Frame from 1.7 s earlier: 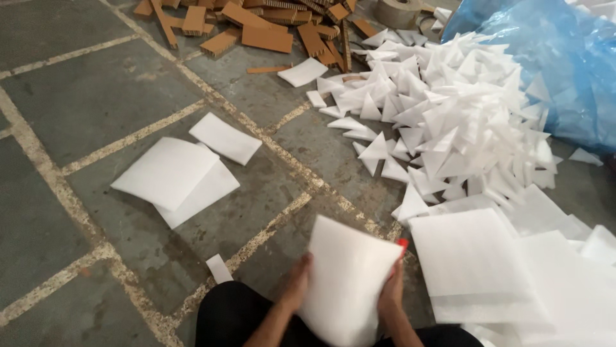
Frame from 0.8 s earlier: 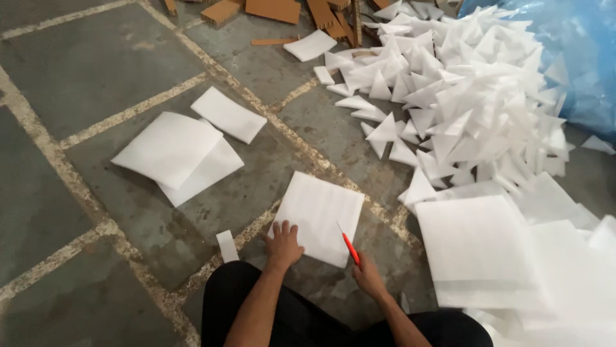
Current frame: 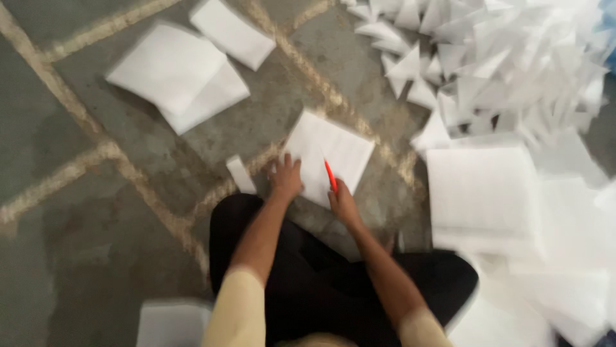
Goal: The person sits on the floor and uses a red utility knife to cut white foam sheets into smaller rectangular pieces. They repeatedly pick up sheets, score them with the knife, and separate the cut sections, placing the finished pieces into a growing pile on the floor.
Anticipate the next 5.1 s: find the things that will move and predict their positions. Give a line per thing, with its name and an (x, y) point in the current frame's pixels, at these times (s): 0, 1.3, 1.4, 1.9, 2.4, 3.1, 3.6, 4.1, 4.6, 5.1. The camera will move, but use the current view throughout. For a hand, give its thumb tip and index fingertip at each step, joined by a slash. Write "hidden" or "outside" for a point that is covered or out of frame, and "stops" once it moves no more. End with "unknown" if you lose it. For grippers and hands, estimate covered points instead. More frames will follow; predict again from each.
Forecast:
red utility knife: (330, 175) (306, 118) (304, 114) (340, 235) (330, 211) (317, 112) (339, 246) (347, 217) (314, 138) (317, 161)
square white foam sheet: (327, 158) (317, 164) (315, 161) (320, 165) (319, 170) (322, 164) (324, 167) (319, 159) (313, 163) (316, 165)
right hand: (331, 187)/(335, 175) (311, 134)/(308, 114) (312, 132)/(308, 114) (350, 259)/(341, 233) (334, 233)/(335, 207) (322, 130)/(319, 112) (347, 262)/(341, 237) (351, 242)/(354, 216) (318, 162)/(320, 139) (323, 179)/(320, 160)

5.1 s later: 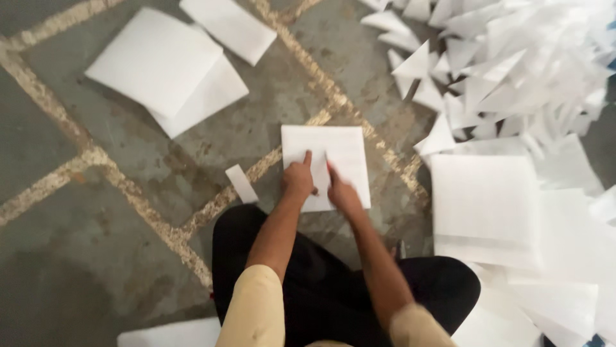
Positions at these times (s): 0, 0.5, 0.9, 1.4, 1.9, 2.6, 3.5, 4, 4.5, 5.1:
red utility knife: (329, 167) (350, 229) (332, 158) (327, 144) (387, 197) (410, 211) stops
square white foam sheet: (325, 168) (333, 155) (327, 164) (328, 166) (334, 171) (352, 200) (334, 198) (337, 188) (330, 242) (336, 254)
left hand: (317, 193)/(307, 150) (320, 181)/(316, 173) (320, 193)/(313, 151) (321, 195)/(314, 154) (317, 188)/(323, 169) (336, 190)/(320, 172) (336, 176)/(313, 169) (327, 169)/(322, 165) (296, 228)/(305, 211) (335, 267)/(322, 222)
right hand: (333, 183)/(330, 163) (353, 251)/(353, 225) (335, 180)/(336, 156) (333, 163)/(331, 144) (381, 217)/(391, 190) (383, 193)/(383, 183) (338, 212)/(351, 190) (344, 210)/(344, 201) (349, 255)/(358, 210) (339, 266)/(360, 221)

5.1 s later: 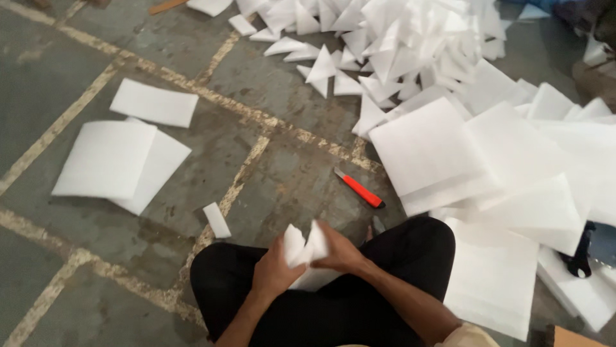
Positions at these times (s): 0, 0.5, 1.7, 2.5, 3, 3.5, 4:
red utility knife: (361, 190) (361, 190) (357, 187) (347, 188) (342, 188) (288, 210) (356, 177)
square white foam sheet: (306, 254) (322, 255) hidden hidden hidden hidden hidden
square white foam sheet: (106, 160) (106, 160) (101, 162) (135, 117) (177, 199) (130, 280) (239, 170)
long rectangular white foam piece: (154, 102) (154, 102) (154, 102) (185, 101) (55, 244) stops
left hand: (307, 266)/(283, 232) (321, 250)/(302, 215) (150, 189)/(121, 168) (134, 151)/(132, 128) (170, 232)/(182, 218) (117, 335)/(117, 303) (210, 214)/(190, 200)
right hand: (313, 265)/(319, 217) (317, 263)/(310, 214) (364, 206)/(364, 185) (354, 198)/(352, 185) (351, 197)/(348, 188) (298, 203)/(298, 200) (351, 189)/(351, 182)

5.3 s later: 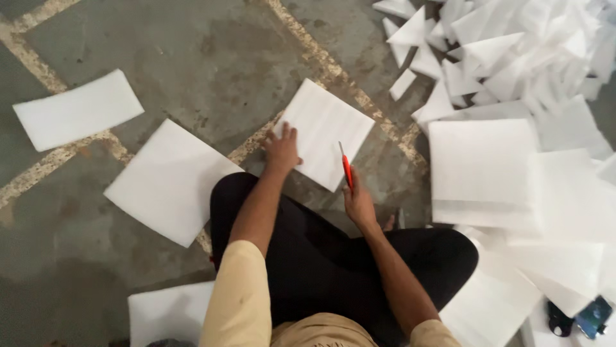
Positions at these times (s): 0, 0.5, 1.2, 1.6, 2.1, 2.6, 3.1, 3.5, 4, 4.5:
red utility knife: (347, 171) (306, 97) (329, 221) (321, 181) (299, 104) (323, 211) (315, 151) (308, 123) (332, 208) (324, 151)
square white foam sheet: (321, 134) (315, 143) (313, 141) (297, 139) (311, 150) (309, 148) (314, 151) (314, 150) (320, 142) (319, 153)
left hand: (300, 165)/(291, 130) (297, 156)/(298, 126) (295, 148)/(296, 123) (300, 175)/(278, 140) (296, 180)/(290, 131) (296, 176)/(290, 130) (307, 183)/(293, 142) (305, 181)/(294, 136) (308, 170)/(300, 151) (315, 181)/(307, 140)
right hand: (345, 188)/(354, 167) (311, 121)/(310, 98) (339, 241)/(335, 218) (329, 205)/(330, 179) (310, 125)/(307, 103) (332, 229)/(329, 211) (322, 173)/(323, 150) (316, 144)/(314, 125) (338, 233)/(337, 210) (328, 174)/(331, 152)

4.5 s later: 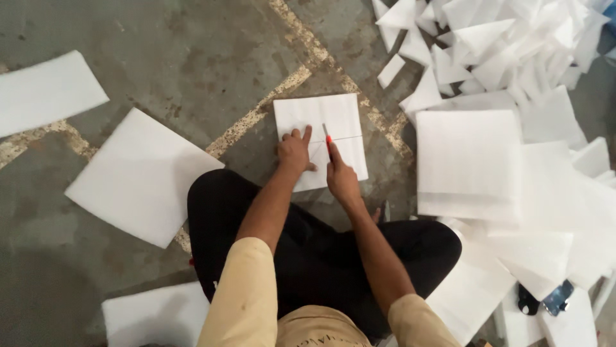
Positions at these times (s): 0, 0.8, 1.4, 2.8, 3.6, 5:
red utility knife: (329, 144) (342, 207) (399, 161) (416, 178) (416, 178) (409, 165)
square white foam sheet: (321, 142) (323, 142) (339, 164) (327, 171) (336, 189) hidden
square white foam sheet: (142, 177) (142, 177) (142, 177) (142, 177) (142, 177) (141, 158)
left hand: (316, 171)/(308, 127) (317, 170)/(309, 127) (313, 186)/(322, 160) (310, 145)/(299, 129) (323, 184)/(298, 159) (131, 190)/(105, 186)
right hand: (331, 165)/(334, 142) (350, 227)/(344, 204) (388, 168)/(393, 164) (338, 199)/(339, 176) (359, 189)/(390, 171) (405, 174)/(410, 168)

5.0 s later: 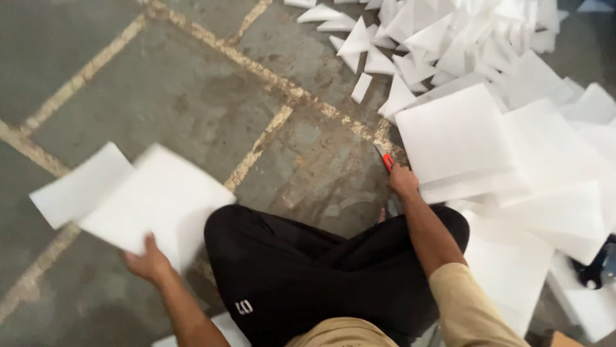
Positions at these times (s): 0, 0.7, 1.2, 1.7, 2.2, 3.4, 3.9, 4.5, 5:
red utility knife: (388, 162) (354, 147) (283, 124) (276, 116) (323, 214) (275, 130) (312, 196) (280, 129) (312, 210)
square white foam sheet: (159, 207) (298, 148) (294, 151) (296, 152) (294, 152) (290, 153) (296, 149) (294, 155) (296, 156)
left hand: (151, 231)/(133, 233) (294, 175)/(275, 149) (292, 181)/(272, 142) (294, 181)/(275, 142) (294, 184)/(273, 148) (284, 181)/(270, 142) (291, 179)/(271, 150) (292, 181)/(272, 146) (291, 179)/(275, 156)
right hand: (391, 173)/(395, 167) (359, 162)/(362, 150) (296, 145)/(291, 123) (290, 131)/(284, 118) (335, 230)/(329, 212) (290, 144)/(281, 129) (327, 218)/(323, 195) (291, 145)/(288, 129) (325, 228)/(320, 209)

